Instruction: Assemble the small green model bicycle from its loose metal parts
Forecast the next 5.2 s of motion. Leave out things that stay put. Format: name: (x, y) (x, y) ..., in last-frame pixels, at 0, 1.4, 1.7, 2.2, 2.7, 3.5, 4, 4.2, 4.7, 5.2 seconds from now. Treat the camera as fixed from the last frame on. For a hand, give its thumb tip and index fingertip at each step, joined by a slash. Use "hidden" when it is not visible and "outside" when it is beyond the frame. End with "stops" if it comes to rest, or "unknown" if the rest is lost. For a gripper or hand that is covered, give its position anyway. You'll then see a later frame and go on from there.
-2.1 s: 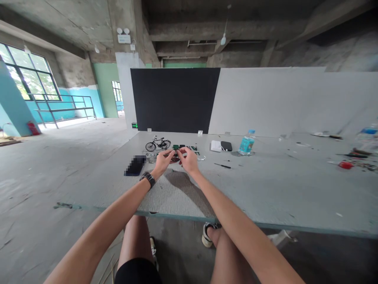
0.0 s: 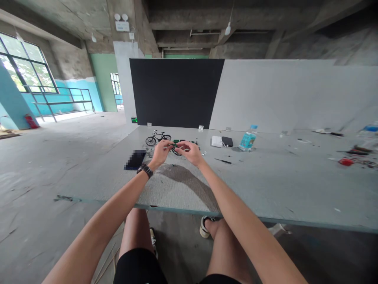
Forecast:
model bicycle front wheel with green fork: (177, 149) (173, 151) (173, 151) (172, 151) (165, 143) (175, 151) (176, 154) stops
left hand: (173, 146)/(175, 145) (175, 143)/(175, 145) (175, 144)/(174, 146) (173, 142)/(173, 146) (161, 133)/(165, 136) (174, 142)/(176, 145) (178, 146)/(178, 147) stops
right hand: (176, 148)/(176, 146) (178, 147)/(175, 149) (175, 149)/(173, 150) (173, 148)/(171, 146) (135, 202)/(133, 206) (173, 149)/(173, 150) (178, 151)/(175, 152) (178, 150)/(176, 152) (179, 149)/(177, 151) (181, 149)/(180, 151)

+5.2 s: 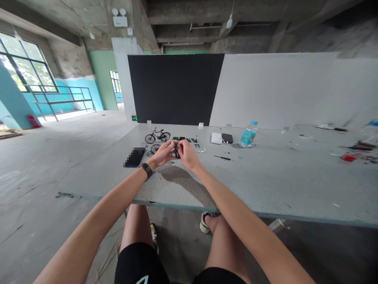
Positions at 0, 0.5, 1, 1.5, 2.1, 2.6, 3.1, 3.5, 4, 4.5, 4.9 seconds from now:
green model bicycle frame with rear wheel: (156, 148) (156, 148) (156, 148) (156, 148) (156, 148) (159, 153) (159, 145) (160, 145) (163, 147) (165, 146) (165, 144)
model bicycle front wheel with green fork: (176, 150) (176, 149) (177, 148) (180, 148) (183, 148) (183, 148) (185, 148) (185, 149) (182, 149) (186, 147) (185, 146)
left hand: (175, 143)/(178, 144) (175, 144)/(175, 143) (175, 143)/(175, 143) (176, 142)/(175, 144) (160, 136)/(160, 138) (164, 153)/(158, 145) (163, 144)/(155, 139) (166, 144)/(160, 137) (169, 144)/(168, 143) (172, 156)/(175, 141) (175, 146)/(172, 142)
right hand: (179, 146)/(178, 148) (177, 145)/(175, 146) (176, 146)/(175, 144) (179, 146)/(181, 145) (180, 145)/(183, 143) (181, 145)/(183, 144) (182, 145)/(184, 143) (181, 147)/(183, 146) (180, 146)/(180, 140) (184, 142)/(185, 143) (185, 141)/(184, 138)

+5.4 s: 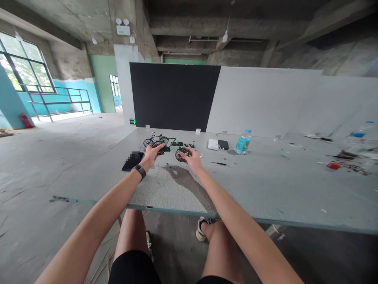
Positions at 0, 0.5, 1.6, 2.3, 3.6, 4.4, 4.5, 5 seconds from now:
green model bicycle frame with rear wheel: (164, 145) (165, 146) (167, 147) (167, 154) (164, 175) (160, 174) (160, 174) (144, 164)
model bicycle front wheel with green fork: (182, 155) (181, 154) (185, 151) (184, 159) (179, 175) (173, 172) (172, 172) (157, 158)
left hand: (166, 143)/(163, 145) (166, 144)/(164, 145) (169, 146)/(166, 147) (172, 153)/(169, 152) (172, 169)/(171, 171) (167, 171)/(176, 167) (168, 171)/(176, 168) (153, 152)/(157, 152)
right hand: (179, 152)/(180, 147) (178, 151)/(179, 147) (179, 150)/(184, 146) (182, 154)/(179, 153) (177, 176)/(176, 175) (173, 174)/(174, 168) (173, 174)/(174, 168) (178, 161)/(177, 161)

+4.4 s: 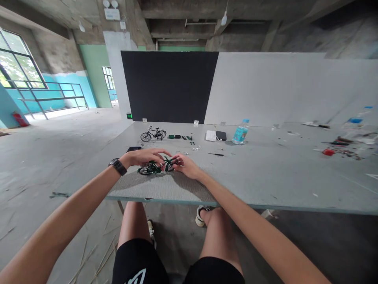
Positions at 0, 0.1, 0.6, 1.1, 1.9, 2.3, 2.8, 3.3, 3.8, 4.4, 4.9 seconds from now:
green model bicycle frame with rear wheel: (154, 167) (154, 168) (135, 158) (124, 162) (136, 173) (147, 171) stops
model bicycle front wheel with green fork: (171, 165) (170, 165) (154, 152) (142, 157) (152, 165) (162, 164) stops
small silver handlebar part: (185, 152) (185, 152) (185, 152) (185, 152) (185, 154) (183, 153) (172, 148) (157, 154) (157, 154) stops
left hand: (165, 164)/(173, 159) (166, 164)/(173, 161) (150, 146)/(154, 146) (139, 152)/(146, 153) (152, 164)/(159, 163) (160, 160)/(166, 161) (162, 160)/(167, 161) (160, 161)/(161, 162) (160, 162)/(162, 162) (160, 161)/(161, 162) (162, 160)/(165, 154)
right hand: (171, 167)/(172, 161) (171, 167)/(171, 161) (176, 154)/(174, 154) (189, 145)/(187, 144) (188, 153)/(185, 150) (188, 154)/(184, 153) (173, 148)/(171, 146) (158, 154)/(154, 154) stops

